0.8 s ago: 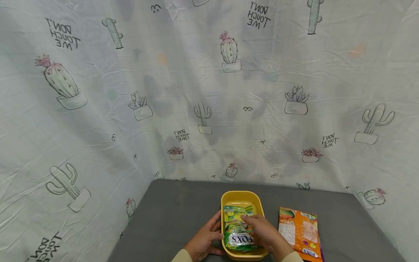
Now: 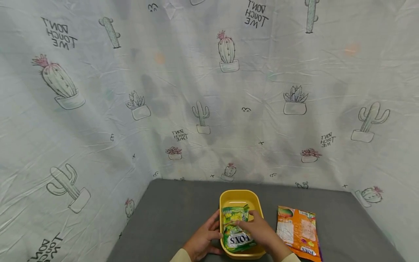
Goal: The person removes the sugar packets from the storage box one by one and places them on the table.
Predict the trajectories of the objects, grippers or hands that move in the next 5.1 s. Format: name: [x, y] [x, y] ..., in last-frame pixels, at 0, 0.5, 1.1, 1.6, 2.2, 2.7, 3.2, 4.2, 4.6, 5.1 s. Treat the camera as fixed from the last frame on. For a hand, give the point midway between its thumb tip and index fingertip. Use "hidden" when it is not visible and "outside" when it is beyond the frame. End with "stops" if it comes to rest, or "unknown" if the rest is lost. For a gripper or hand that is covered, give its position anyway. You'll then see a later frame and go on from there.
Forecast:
green Fox's candy packet: [237, 229] [239, 227] [239, 227] [239, 226] [241, 226] [242, 224] [243, 221] [250, 213] [257, 211] [266, 210]
right hand: [241, 219] [245, 217] [246, 218] [247, 220] [247, 219] [249, 215] [252, 214] [260, 206] [268, 204] [278, 203]

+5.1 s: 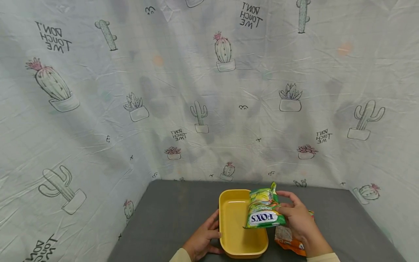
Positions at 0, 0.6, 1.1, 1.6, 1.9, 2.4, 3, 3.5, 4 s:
green Fox's candy packet: [264, 208] [276, 206] [287, 208] [293, 211] [294, 214] [295, 220] [299, 228] [300, 230] [302, 233]
right hand: [276, 201] [290, 201] [299, 204] [306, 206] [308, 210] [310, 214] [317, 227] unknown

